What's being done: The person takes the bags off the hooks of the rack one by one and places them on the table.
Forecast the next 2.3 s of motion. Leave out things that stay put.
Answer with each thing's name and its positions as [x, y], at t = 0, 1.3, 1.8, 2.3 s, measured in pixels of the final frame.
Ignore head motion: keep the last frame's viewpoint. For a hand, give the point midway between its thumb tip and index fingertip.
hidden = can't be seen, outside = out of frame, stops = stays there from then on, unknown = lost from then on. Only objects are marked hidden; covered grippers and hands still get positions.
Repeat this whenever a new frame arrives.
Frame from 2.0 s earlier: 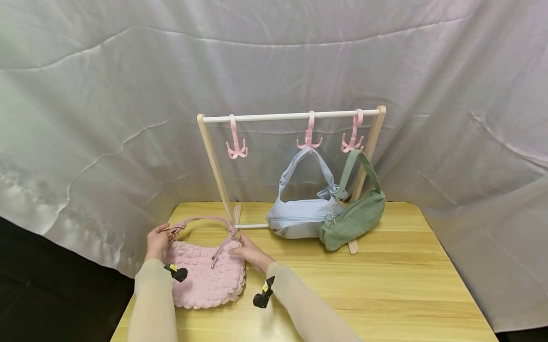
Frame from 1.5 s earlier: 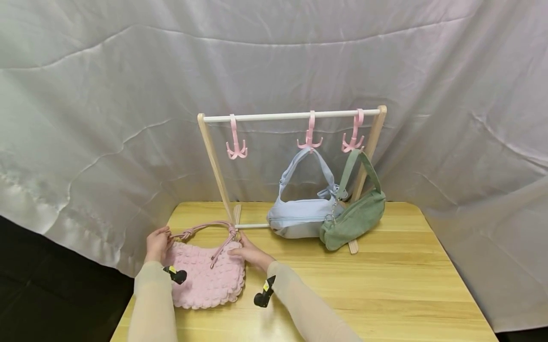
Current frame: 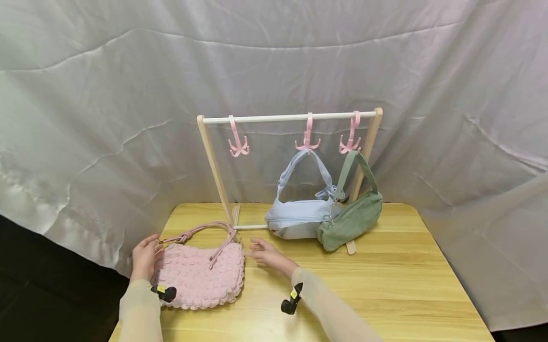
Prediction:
left hand: [159, 237] [180, 215] [197, 203] [222, 196]
right hand: [251, 247] [285, 230] [307, 201] [319, 158]

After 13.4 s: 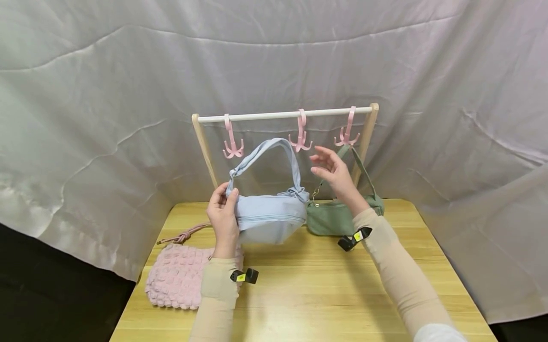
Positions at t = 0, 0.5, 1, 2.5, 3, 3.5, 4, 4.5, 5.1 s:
light blue handbag: [270, 217] [270, 217] [270, 222] [278, 239] [280, 253] [281, 260] stops
left hand: [235, 186] [234, 186] [235, 188] [242, 209] [247, 220] [249, 228] [246, 228] [248, 227] [251, 224]
right hand: [316, 159] [303, 180] [298, 193] [314, 202] [315, 214] [316, 223] [313, 224] stops

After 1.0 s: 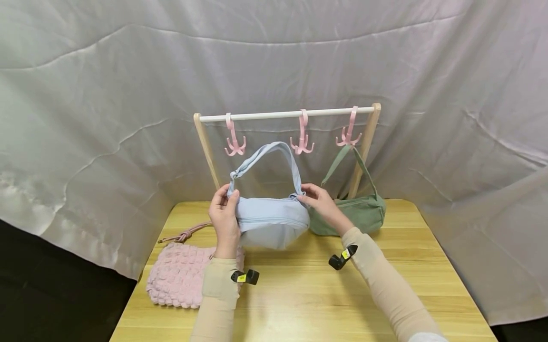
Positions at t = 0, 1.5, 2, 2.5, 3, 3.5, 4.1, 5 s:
light blue handbag: [271, 221] [279, 238] [281, 252] [282, 260] stops
left hand: [236, 187] [244, 208] [248, 220] [250, 228] [247, 227] [249, 226] [252, 224] [253, 222]
right hand: [300, 193] [315, 202] [317, 214] [317, 223] [314, 224] [314, 224] stops

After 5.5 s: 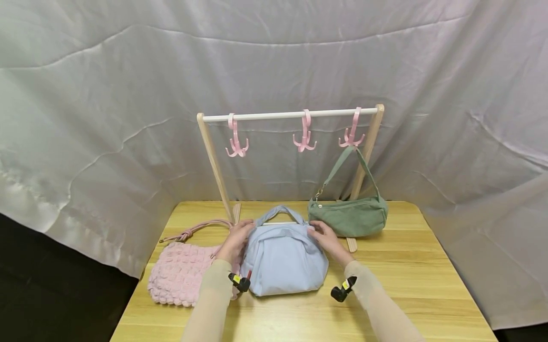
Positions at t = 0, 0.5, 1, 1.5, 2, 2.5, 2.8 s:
right hand: [310, 225] [311, 228] [317, 231] [322, 236] [332, 224] [346, 197] [353, 177]

